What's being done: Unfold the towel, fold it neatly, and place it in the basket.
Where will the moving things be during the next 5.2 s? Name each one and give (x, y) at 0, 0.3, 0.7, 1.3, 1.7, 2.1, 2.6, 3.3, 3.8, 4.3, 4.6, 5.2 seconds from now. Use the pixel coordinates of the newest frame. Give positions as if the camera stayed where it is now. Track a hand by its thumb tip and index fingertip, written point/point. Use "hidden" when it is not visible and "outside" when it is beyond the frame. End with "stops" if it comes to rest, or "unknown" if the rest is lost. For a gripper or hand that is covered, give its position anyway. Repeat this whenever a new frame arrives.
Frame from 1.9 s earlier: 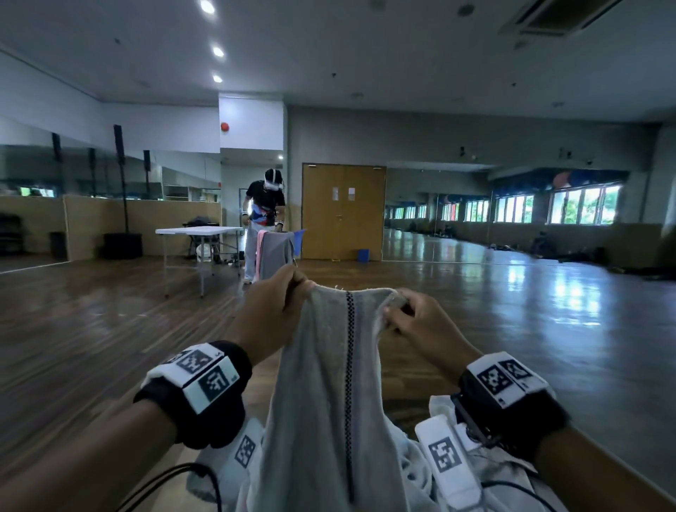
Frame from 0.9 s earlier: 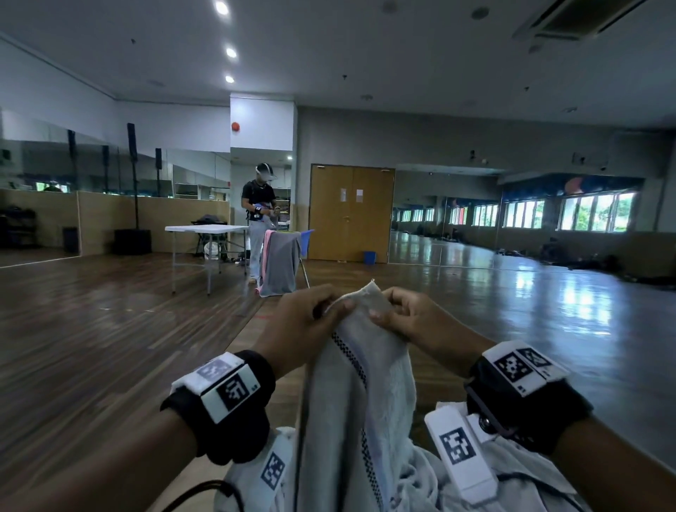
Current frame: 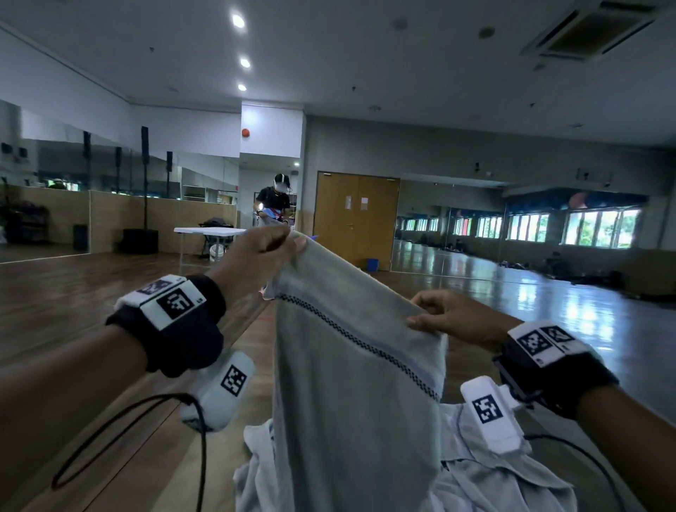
white towel with checkered stripe: (357, 401) (347, 402) (360, 319) (362, 289) (337, 329) (324, 460) outside outside outside outside outside (320, 503)
left hand: (304, 239)/(296, 263) (280, 220)/(284, 229) (251, 129)/(255, 143) (270, 131)/(270, 136) (260, 207)/(259, 217) (257, 358)/(254, 369) outside (258, 506)/(256, 504) (276, 469)/(274, 468) (273, 462)/(269, 457) (264, 462)/(262, 458) (257, 441)/(253, 440)
right hand: (403, 322)/(402, 319) (450, 310)/(446, 308) (450, 174)/(456, 176) (471, 164)/(475, 159) (440, 240)/(441, 239) (401, 377)/(400, 376) (382, 511)/(379, 502) (388, 485)/(386, 485) (374, 464)/(373, 463) (373, 449)/(374, 451) (379, 449)/(377, 446) (395, 448)/(391, 444)

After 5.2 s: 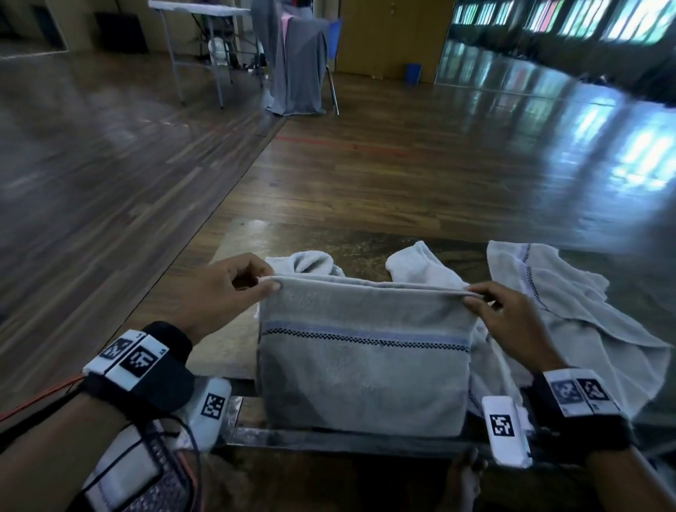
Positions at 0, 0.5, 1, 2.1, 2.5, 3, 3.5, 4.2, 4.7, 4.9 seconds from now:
white towel with checkered stripe: (364, 357) (358, 401) (380, 284) (348, 360) (346, 360) (345, 354) (349, 393) (332, 322) stops
left hand: (277, 285)/(272, 284) (207, 317)/(214, 291) (218, 152)/(219, 140) (262, 318)/(265, 314) (264, 318)/(265, 315) (257, 313)/(258, 306) (237, 368)/(237, 363) (232, 362)/(240, 349) (298, 374)/(303, 362) (298, 360)/(302, 357)
right hand: (466, 299)/(461, 294) (522, 338)/(518, 335) (573, 201)/(581, 191) (427, 316)/(424, 317) (424, 327)/(418, 327) (436, 321)/(432, 307) (468, 386)/(469, 378) (434, 375)/(431, 364) (395, 376)/(396, 360) (384, 366)/(384, 365)

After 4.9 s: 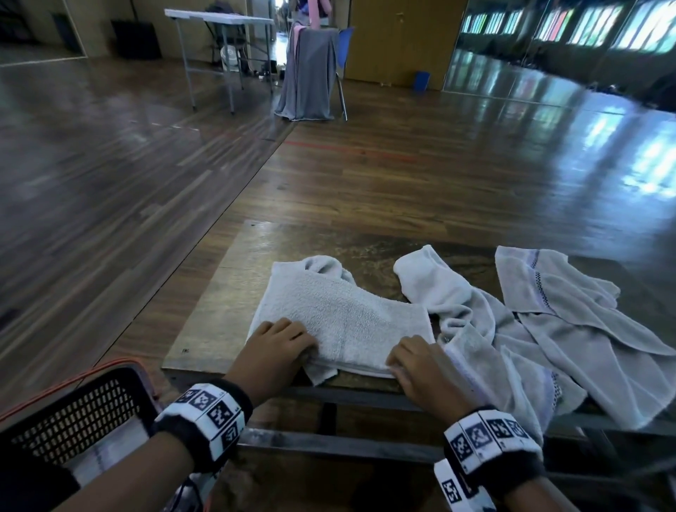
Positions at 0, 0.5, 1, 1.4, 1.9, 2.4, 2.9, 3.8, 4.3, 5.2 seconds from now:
white towel with checkered stripe: (340, 322) (345, 323) (341, 324) (342, 323) (336, 323) (297, 320) (306, 323) (337, 327) (340, 330) (369, 318)
left hand: (305, 359)/(310, 356) (294, 357)/(293, 351) (326, 323)/(331, 300) (325, 323)/(325, 298) (260, 315)/(245, 304) (262, 331)/(244, 344) (234, 295)/(230, 292) (341, 407)/(348, 382) (355, 407)/(346, 390) (376, 283)/(370, 275)
right hand: (390, 367)/(390, 366) (402, 385)/(402, 378) (376, 311)/(378, 300) (353, 338)/(367, 308) (391, 348)/(410, 316) (284, 267)/(289, 250) (270, 236)/(275, 239) (384, 319)/(378, 321) (381, 327)/(382, 324) (392, 309)/(400, 263)

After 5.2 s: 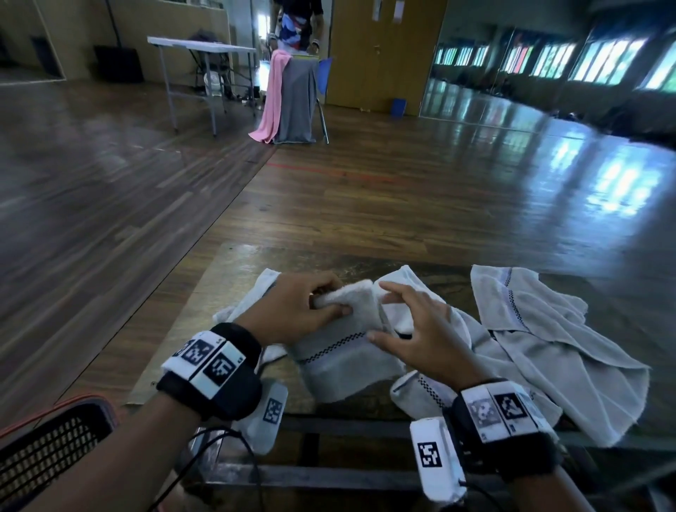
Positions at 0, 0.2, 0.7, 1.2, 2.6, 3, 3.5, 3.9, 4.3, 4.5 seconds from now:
white towel with checkered stripe: (343, 343) (338, 330) (342, 381) (340, 382) (341, 380) (343, 378) (342, 378) (340, 381) (343, 380) (345, 379)
left hand: (350, 307)/(344, 300) (335, 289)/(328, 288) (313, 350)/(300, 355) (300, 334)/(301, 335) (305, 330)/(307, 333) (333, 349)/(333, 352) (323, 364)/(322, 330) (287, 354)/(285, 363) (314, 369)/(300, 382) (317, 358)/(306, 367)
right hand: (367, 334)/(374, 287) (386, 349)/(389, 333) (379, 335)/(376, 332) (369, 342)/(371, 338) (372, 338)/(375, 337) (361, 344)/(365, 346) (357, 355)/(379, 324) (400, 347)/(400, 358) (371, 369)/(388, 394) (372, 369)/(392, 386)

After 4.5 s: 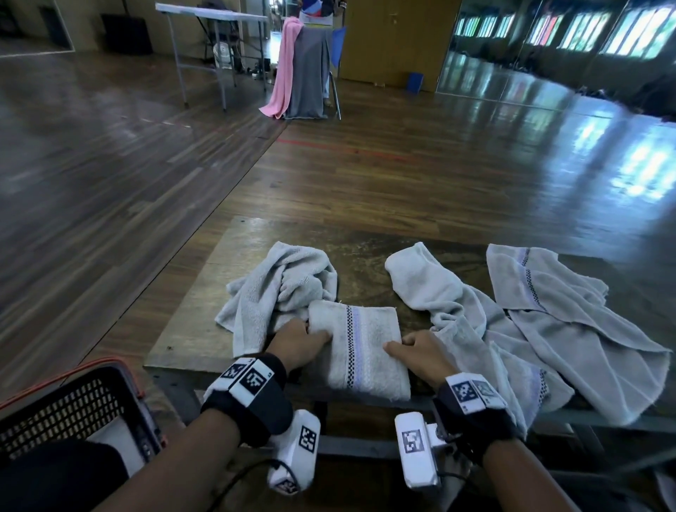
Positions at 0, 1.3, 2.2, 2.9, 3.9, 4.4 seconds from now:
white towel with checkered stripe: (357, 350) (276, 346) (57, 508) (85, 463) (86, 467) (75, 468)
left hand: (330, 330)/(318, 338) (188, 326)/(203, 319) outside (43, 496)/(35, 483) (76, 471)/(54, 459) (26, 473)/(11, 498)
right hand: (384, 342)/(404, 359) (357, 318)/(339, 297) (105, 467)/(101, 472) (118, 435)/(122, 427) (96, 456)/(100, 426) (86, 453)/(115, 448)

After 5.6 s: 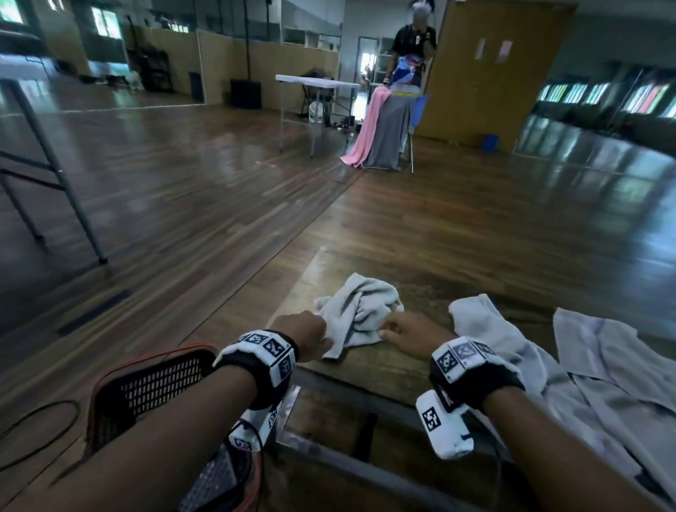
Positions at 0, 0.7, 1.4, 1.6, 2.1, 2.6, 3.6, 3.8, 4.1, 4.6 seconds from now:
white towel with checkered stripe: (357, 310) (353, 315) (386, 249) (415, 208) (484, 138) (461, 131) (385, 349) (386, 350) (382, 336) (383, 333)
left hand: (332, 338)/(311, 343) (314, 345)/(306, 344) (392, 92)/(387, 98) outside outside outside (310, 354)/(314, 351) (312, 348)/(317, 345) (317, 324)/(321, 324) (309, 332)/(311, 332)
right hand: (380, 332)/(380, 336) (340, 329)/(327, 319) (438, 142)/(448, 141) (507, 70)/(515, 69) outside outside (462, 390)/(463, 388) (457, 382)/(457, 382) (448, 348)/(446, 349) (468, 381)/(461, 373)

